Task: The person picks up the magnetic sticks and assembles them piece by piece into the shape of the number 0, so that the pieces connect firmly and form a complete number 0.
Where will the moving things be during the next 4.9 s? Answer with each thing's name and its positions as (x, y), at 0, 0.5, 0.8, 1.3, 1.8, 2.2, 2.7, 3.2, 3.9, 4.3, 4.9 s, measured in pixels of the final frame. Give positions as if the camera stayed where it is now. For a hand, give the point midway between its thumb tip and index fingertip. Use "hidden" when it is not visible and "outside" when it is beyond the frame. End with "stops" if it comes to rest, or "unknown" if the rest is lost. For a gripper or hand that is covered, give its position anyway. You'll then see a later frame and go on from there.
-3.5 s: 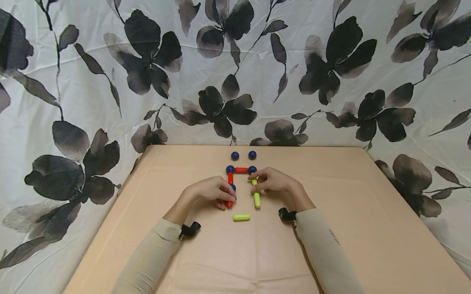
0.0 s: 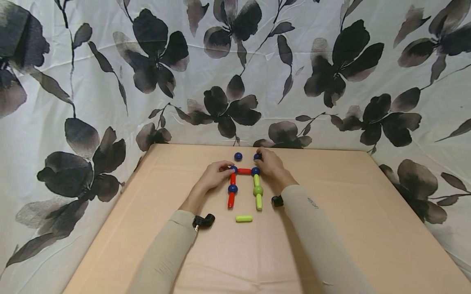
blue magnetic ball: (258, 157) (261, 157) (261, 157) (265, 188) (263, 207) (261, 211) (259, 213) stops
left hand: (232, 168) (232, 168) (233, 168) (232, 168) (233, 168) (232, 167) (232, 167) (232, 167) (233, 168) (233, 168) (231, 153)
right hand: (254, 157) (257, 155) (258, 157) (259, 189) (254, 209) (255, 212) (255, 212) (257, 213) (251, 195) (253, 187) (253, 188)

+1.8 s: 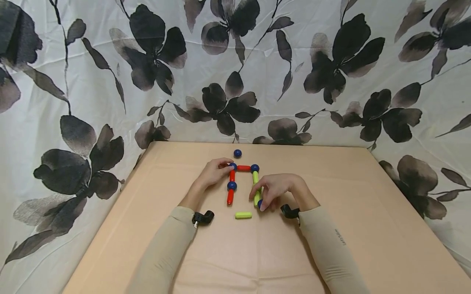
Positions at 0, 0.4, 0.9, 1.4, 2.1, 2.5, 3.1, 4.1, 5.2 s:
blue magnetic ball: (262, 204) (260, 209) (259, 211) stops
blue magnetic ball: (238, 154) (238, 154) (238, 154) (238, 154) (238, 154) (238, 154) (238, 154) (239, 154) (224, 164)
left hand: (232, 165) (232, 165) (231, 165) (232, 165) (232, 165) (232, 165) (230, 150) (242, 152) (225, 164)
right hand: (254, 206) (254, 209) (254, 209) (256, 210) (250, 192) (252, 184) stops

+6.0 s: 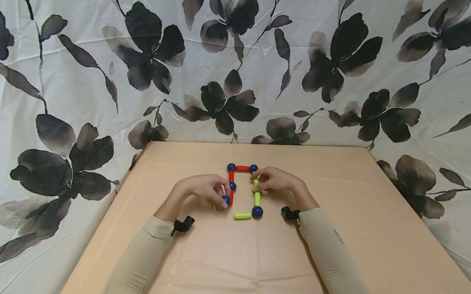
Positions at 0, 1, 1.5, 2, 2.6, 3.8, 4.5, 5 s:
blue magnetic ball: (225, 200) (230, 208) stops
left hand: (226, 203) (232, 211) (234, 208) (235, 182) (231, 183) (232, 181) stops
right hand: (251, 185) (251, 186) (251, 186) (250, 186) (251, 184) (241, 213) (240, 201) (251, 185)

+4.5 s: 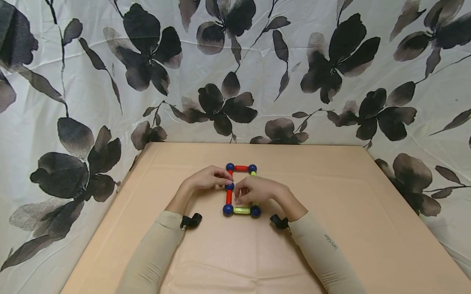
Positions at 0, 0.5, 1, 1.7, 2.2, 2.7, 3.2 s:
right hand: (236, 202) (248, 186) (247, 187) stops

